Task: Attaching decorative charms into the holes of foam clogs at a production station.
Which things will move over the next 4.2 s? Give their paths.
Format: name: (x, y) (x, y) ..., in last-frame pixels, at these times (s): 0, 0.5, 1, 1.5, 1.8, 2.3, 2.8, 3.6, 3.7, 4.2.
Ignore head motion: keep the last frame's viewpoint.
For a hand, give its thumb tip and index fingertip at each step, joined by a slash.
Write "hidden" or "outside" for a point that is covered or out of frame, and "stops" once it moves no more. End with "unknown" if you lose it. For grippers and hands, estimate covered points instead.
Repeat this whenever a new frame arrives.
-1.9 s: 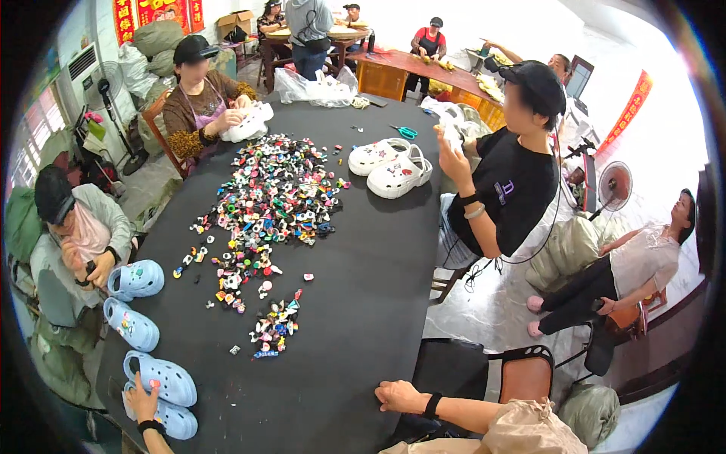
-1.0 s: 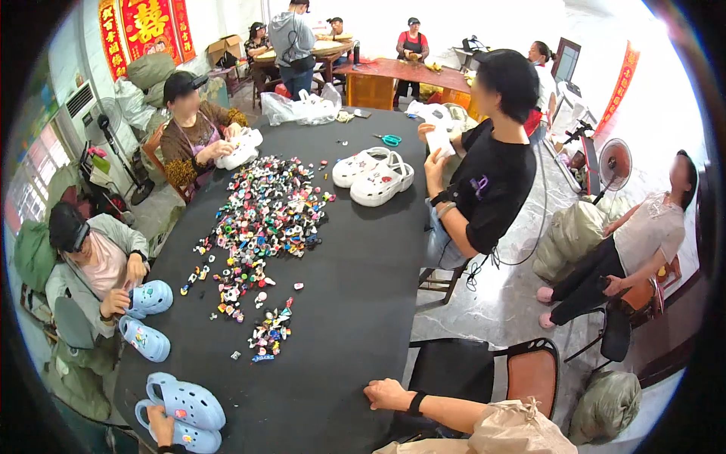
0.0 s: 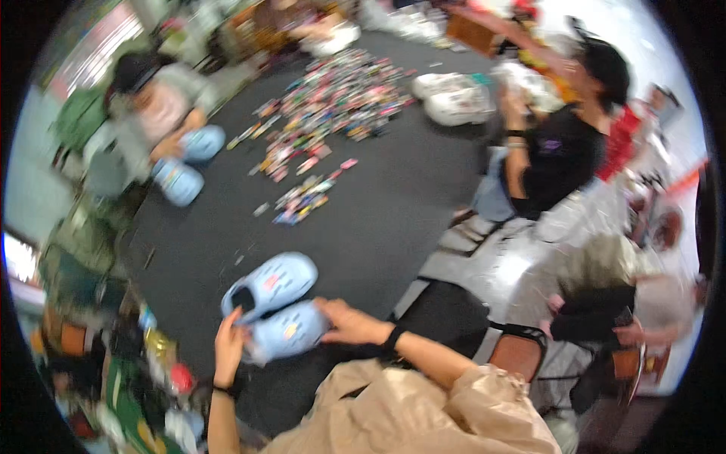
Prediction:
light blue clog with pink charm: (272, 284) (270, 292) (255, 307) (252, 305) (256, 296) (256, 292) (252, 300) (239, 333) stops
light blue clog with yellow charm: (288, 331) (300, 325) (312, 294) (306, 287) (310, 278) (311, 271) (312, 281) (298, 330) (298, 332) (297, 324)
left hand: (248, 332)/(244, 308) (266, 315)/(266, 305) (278, 324)/(271, 321) (278, 317)/(266, 313) (279, 307)/(270, 304) (278, 301)/(266, 296) (278, 315)/(264, 309) (250, 396)/(234, 376) (249, 399)/(235, 382) (214, 401)/(201, 384)
right hand: (330, 335)/(321, 299) (331, 328)/(323, 297) (324, 296)/(308, 274) (305, 292)/(293, 272) (299, 288)/(289, 270) (300, 273)/(293, 258) (317, 271)/(314, 258) (315, 315)/(312, 295) (314, 315)/(309, 296) (314, 309)/(307, 293)

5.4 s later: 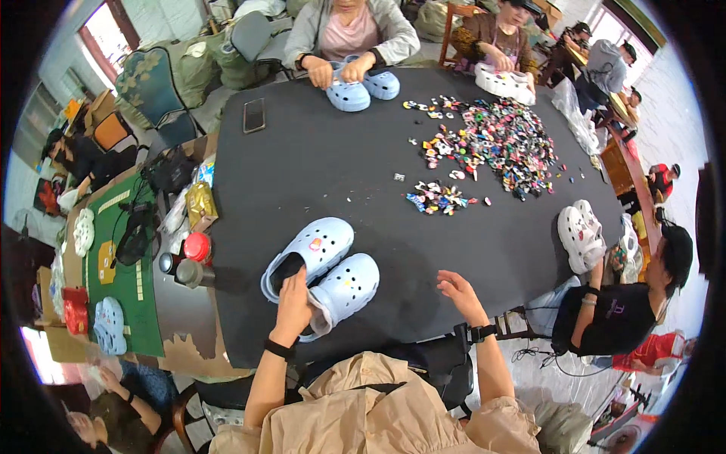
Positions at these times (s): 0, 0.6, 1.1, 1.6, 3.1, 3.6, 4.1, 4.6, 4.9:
light blue clog with pink charm: (309, 257) (313, 261) (306, 273) (306, 274) (307, 271) (308, 275) (310, 278) (307, 276) (308, 270)
blue Alice lettering charm: (414, 202) (414, 202) (414, 202) (413, 203) (314, 242) (302, 250) (307, 253) stops
left hand: (310, 297)/(306, 269) (318, 301)/(314, 288) (323, 323)/(306, 295) (293, 297)/(293, 289) (314, 275)/(318, 270) (319, 274)/(318, 271) (318, 277)/(318, 274) (307, 284)/(311, 292) (294, 308)/(299, 299)
right hand: (444, 284)/(441, 273) (458, 235)/(455, 229) (434, 213)/(432, 210) (417, 211)/(421, 204) (326, 250)/(328, 244) (322, 252)/(325, 246) (327, 255)/(323, 224) (380, 228)/(385, 220) (481, 208)/(478, 205)

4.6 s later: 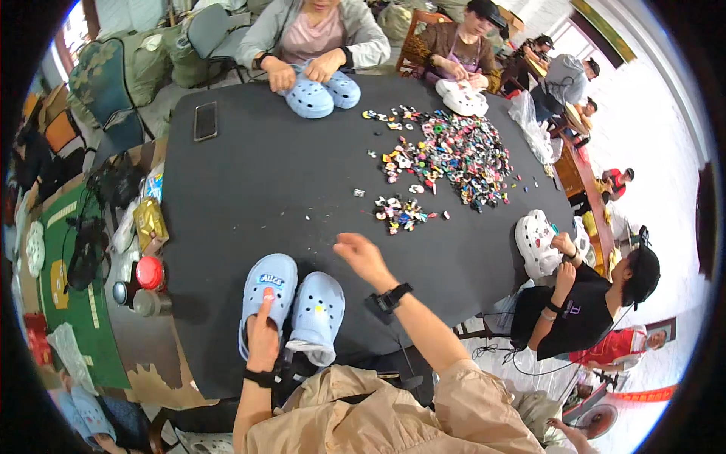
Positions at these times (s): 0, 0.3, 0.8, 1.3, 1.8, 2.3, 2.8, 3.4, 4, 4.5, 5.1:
light blue clog with pink charm: (268, 297) (271, 295) (268, 305) (268, 305) (268, 305) (268, 305) (268, 305) (268, 305) (268, 305) (269, 300) (206, 385)
light blue clog with yellow charm: (316, 314) (316, 314) (316, 314) (316, 314) (316, 316) (317, 315) (317, 316) (320, 314) (326, 308) (319, 304) (258, 380)
dark blue charm: hidden hidden (411, 214) (374, 271) (331, 293) (319, 295) (313, 295) (321, 293) stops
left hand: (270, 308)/(274, 315) (264, 339)/(266, 328) (308, 344)/(309, 339) (310, 364)/(320, 367) (306, 343)/(325, 345) (313, 330)/(328, 342) (313, 332)/(327, 341) (311, 331)/(328, 343) (341, 350)/(332, 348) (307, 350)/(278, 327) (246, 414)/(233, 407)
right hand: (343, 247)/(346, 237) (441, 221)/(438, 217) (409, 224)/(409, 217) (378, 272)/(373, 269) (332, 298)/(332, 287) (328, 297)/(326, 289) (329, 298)/(323, 290) (338, 295)/(334, 271) (356, 282)/(349, 279) (339, 306)/(341, 297) (347, 309)/(340, 307)

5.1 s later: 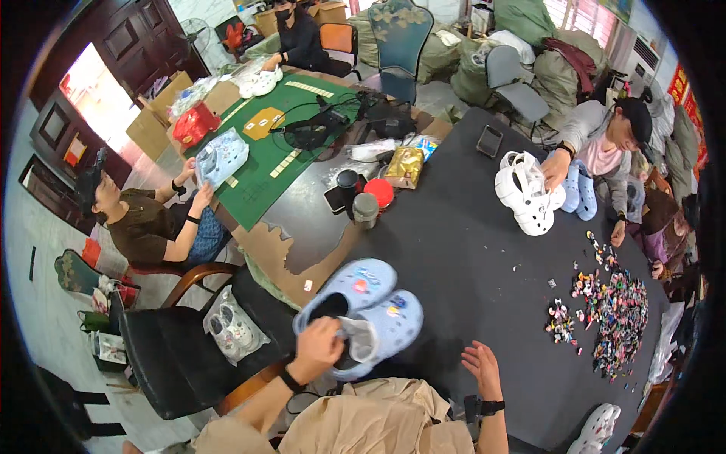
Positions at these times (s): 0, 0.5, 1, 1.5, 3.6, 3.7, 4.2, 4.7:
light blue clog with pink charm: (349, 293) (255, 205) (266, 200) (269, 207) stops
light blue clog with yellow charm: (383, 329) (283, 214) (295, 212) stops
white clog with purple and yellow charms: (522, 187) (522, 187) (522, 187) (533, 191) (453, 280) (452, 280) (447, 281) (443, 280)
white clog with plastic stuffing: (538, 207) (538, 207) (538, 207) (508, 206) (450, 327) stops
left hand: (339, 338)/(339, 325) (261, 227)/(254, 218) (266, 234)/(262, 221) (321, 262)/(324, 263) (421, 292)/(430, 293) (420, 286)/(428, 290) (422, 279)/(428, 283) (427, 287)/(432, 281)
right hand: (482, 347)/(474, 342) (497, 308)/(494, 304) (509, 256)/(510, 250) (517, 217)/(514, 199) (536, 357)/(538, 352) (545, 349)/(546, 344) (546, 313)/(549, 306) (541, 310)/(536, 304)

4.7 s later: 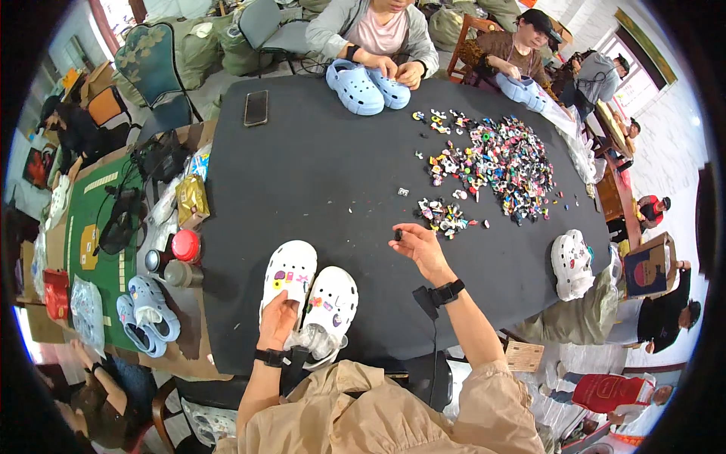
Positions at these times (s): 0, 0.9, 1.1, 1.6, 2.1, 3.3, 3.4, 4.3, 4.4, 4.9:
white clog with purple and yellow charms: (288, 279) (281, 290) (283, 288) (284, 289) (286, 288) (279, 301) (279, 293) (275, 300) stops
round ring-shaped charm: (398, 235) (286, 273) (289, 274) (287, 271) (288, 264) (284, 278) stops
round ring-shaped charm: hidden hidden hidden hidden hidden hidden hidden (418, 239) (393, 255) (341, 294)
left hand: (284, 292)/(286, 282) (289, 297)/(291, 283) (292, 293)/(293, 282) (296, 294)/(296, 282) (297, 296)/(297, 284) (273, 318)/(275, 306) (269, 315)/(271, 306) (314, 342)/(322, 328) (310, 340)/(317, 327) (311, 328)/(324, 322)
right hand: (405, 232)/(396, 229) (305, 278)/(302, 273) (304, 272)/(304, 268) (301, 270)/(300, 268) (301, 275)/(297, 260) (461, 211)/(458, 205) (457, 211)/(453, 202) (418, 243)/(417, 235) (394, 261)/(393, 255) (341, 290)/(343, 284)

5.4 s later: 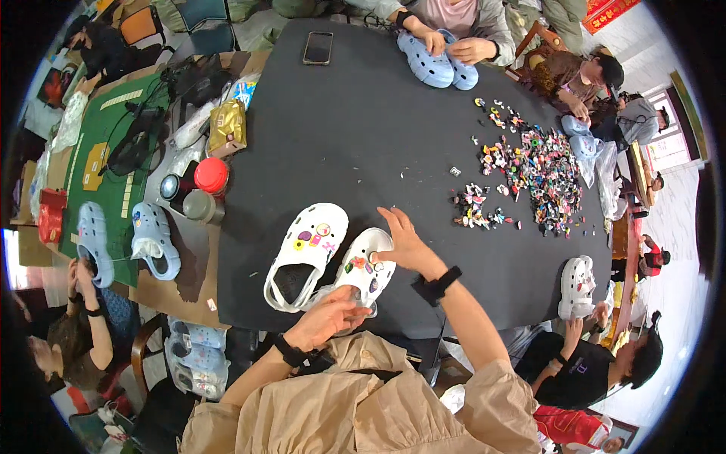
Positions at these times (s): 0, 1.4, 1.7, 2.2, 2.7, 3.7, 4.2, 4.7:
white clog with plastic stuffing: (363, 269) (357, 272) (355, 271) (356, 271) (359, 271) (344, 273) (351, 267) (349, 267)
round ring-shaped charm: (374, 258) (372, 257) (366, 259) (364, 261) (367, 260) (358, 267) stops
left hand: (354, 302)/(361, 292) (353, 269)/(360, 267) (354, 270)/(360, 270) (355, 271)/(361, 272) (356, 274)/(362, 274) (338, 286)/(350, 281) (334, 299)/(346, 297) (325, 283)/(313, 268)
right hand: (375, 251)/(382, 217) (375, 264)/(368, 246) (376, 265)/(372, 257) (376, 262)/(377, 254) (374, 258)/(372, 239) (367, 263)/(374, 241) (372, 252)/(380, 234) (371, 253)/(382, 235)

